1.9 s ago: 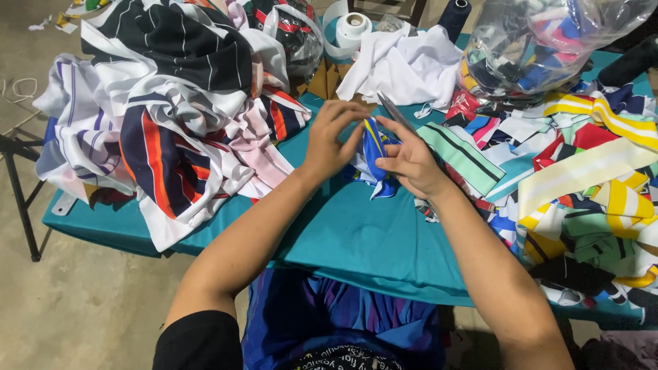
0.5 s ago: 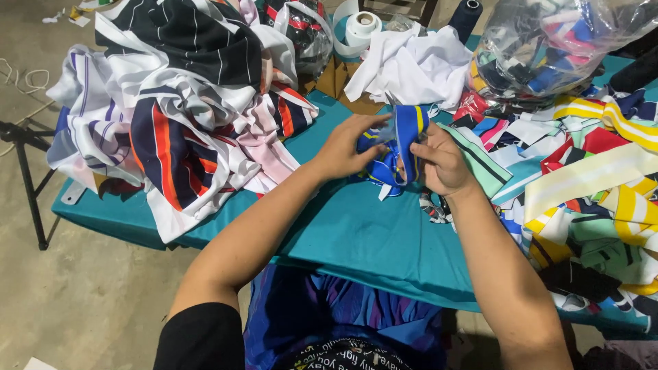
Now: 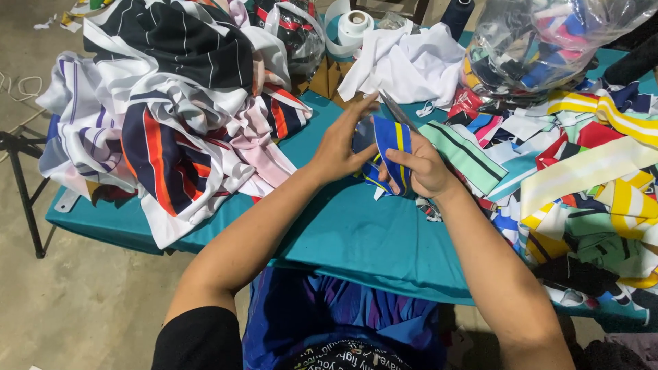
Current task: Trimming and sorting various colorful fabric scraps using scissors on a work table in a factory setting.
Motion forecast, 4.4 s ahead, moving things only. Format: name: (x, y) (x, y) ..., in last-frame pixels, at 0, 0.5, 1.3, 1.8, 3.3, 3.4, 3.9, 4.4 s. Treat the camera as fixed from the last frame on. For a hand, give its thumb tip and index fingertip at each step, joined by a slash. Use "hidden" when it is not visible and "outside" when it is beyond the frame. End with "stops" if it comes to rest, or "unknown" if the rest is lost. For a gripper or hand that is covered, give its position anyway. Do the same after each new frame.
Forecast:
blue fabric strip with yellow stripe: (391, 144) (394, 142) (387, 156) (379, 144) (368, 147) (366, 145) (353, 136) (369, 158)
left hand: (382, 143)/(375, 94) (360, 118)/(366, 116) (383, 141)/(391, 129) (366, 129)/(383, 128) (364, 119)/(375, 101) (360, 117)/(369, 100) (322, 97)/(327, 89) (382, 143)/(380, 131)
right hand: (387, 152)/(384, 150) (392, 151)/(386, 150) (386, 143)/(376, 158) (368, 152)/(371, 120) (369, 160)/(370, 161) (365, 160)/(364, 160) (366, 164)/(366, 162) (383, 141)/(377, 138)

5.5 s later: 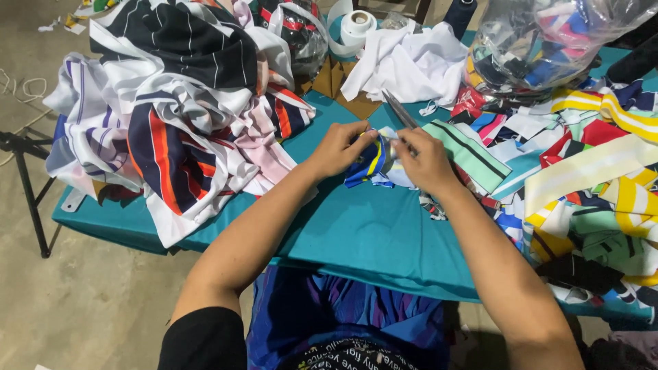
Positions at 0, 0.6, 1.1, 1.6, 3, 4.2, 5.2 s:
blue fabric strip with yellow stripe: (370, 159) (367, 157) (370, 155) (376, 146) (371, 151) (385, 164) (375, 156)
pale blue fabric piece with pale yellow stripes: (397, 171) (394, 167) (391, 172) (394, 176) (381, 180) stops
left hand: (375, 128)/(364, 147) (375, 131)/(379, 139) (386, 149)/(386, 145) (376, 127)/(369, 143) (371, 147)/(387, 139) (377, 154)/(391, 130) (383, 160)/(380, 158)
right hand: (396, 140)/(396, 143) (405, 130)/(398, 139) (379, 162)/(393, 126) (395, 144)/(400, 116) (395, 140)/(376, 138) (387, 154)/(389, 144) (392, 148)/(396, 117)

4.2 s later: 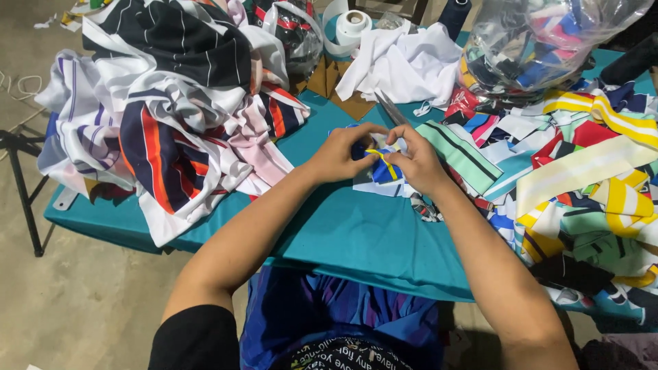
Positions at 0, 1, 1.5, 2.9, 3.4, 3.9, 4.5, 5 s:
blue fabric strip with yellow stripe: (382, 164) (373, 156) (369, 151) (375, 155) (372, 150) (355, 132) (356, 138) (397, 150)
left hand: (375, 154)/(389, 130) (381, 161)/(378, 158) (381, 170)/(383, 152) (381, 157)/(381, 152) (378, 148)/(379, 146) (362, 124)/(361, 127) (357, 120)/(350, 127) (402, 156)/(411, 156)
right hand: (385, 154)/(387, 145) (390, 148)/(394, 117) (406, 132)/(406, 111) (396, 143)/(391, 116) (393, 151)/(392, 117) (399, 138)/(391, 135) (397, 137)/(393, 133) (410, 131)/(405, 127)

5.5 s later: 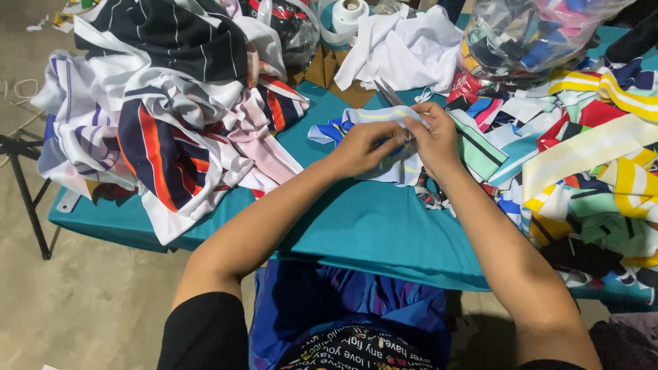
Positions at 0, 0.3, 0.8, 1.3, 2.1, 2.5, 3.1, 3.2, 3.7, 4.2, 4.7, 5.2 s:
blue fabric strip with yellow stripe: (382, 123) (385, 128) (382, 138) (383, 135) (383, 134) (381, 135) (404, 114) (398, 112) (376, 108) (379, 102) (388, 108) (395, 107)
left hand: (402, 140)/(407, 139) (393, 130)/(398, 133) (391, 127)/(395, 123) (390, 130)/(384, 121) (390, 126)/(384, 124) (389, 128)/(385, 126) (376, 125)/(370, 123) (366, 123)/(363, 120) (278, 98)/(273, 114) (279, 91)/(260, 102) (302, 109)/(291, 105) (308, 114)/(302, 101)
right hand: (407, 116)/(409, 108) (402, 119)/(401, 114) (400, 123)/(394, 118) (388, 140)/(389, 121) (396, 122)/(394, 119) (390, 127)/(390, 125) (467, 97)/(460, 94) (480, 91)/(473, 86) (487, 90)/(485, 97) (499, 92)/(494, 108) (494, 95)/(490, 99) (499, 87)/(492, 92)

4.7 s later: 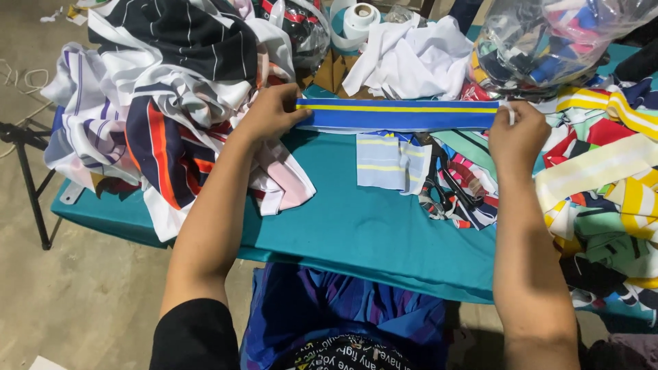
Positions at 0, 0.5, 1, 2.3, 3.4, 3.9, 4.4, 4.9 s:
blue fabric strip with yellow stripe: (397, 114) (403, 113) (403, 108) (396, 131) (393, 132) stops
left hand: (311, 112)/(300, 108) (316, 117)/(311, 104) (313, 109)/(305, 98) (329, 122)/(318, 124) (331, 118)/(323, 127) stops
right hand: (503, 106)/(500, 110) (509, 98)/(502, 103) (517, 98)/(509, 101) (473, 94)/(468, 96) (336, 122)/(327, 115) (333, 124)/(325, 116) (337, 114)/(333, 115) (339, 121)/(328, 125)

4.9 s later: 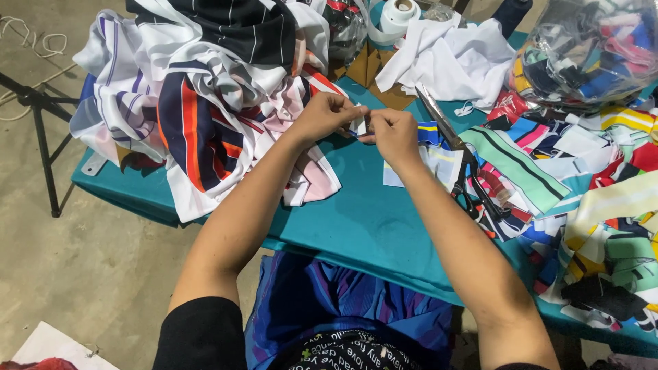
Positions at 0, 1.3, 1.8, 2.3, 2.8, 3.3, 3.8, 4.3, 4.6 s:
blue fabric strip with yellow stripe: (427, 133) (406, 117) (405, 122) (405, 126) (415, 126) (422, 129) (426, 131) (430, 128) (401, 136)
left hand: (366, 110)/(360, 118) (357, 101)/(364, 105) (361, 109)/(371, 99) (364, 122)/(371, 115) (369, 127)/(374, 98) (373, 128)/(383, 125) (379, 128)/(389, 117) stops
right hand: (375, 117)/(362, 119) (451, 125)/(456, 109) (449, 129)/(448, 118) (452, 131)/(445, 121) (471, 126)/(462, 117) (471, 126)/(462, 119) (471, 124)/(471, 119) (480, 111)/(478, 109) (417, 120)/(417, 117)

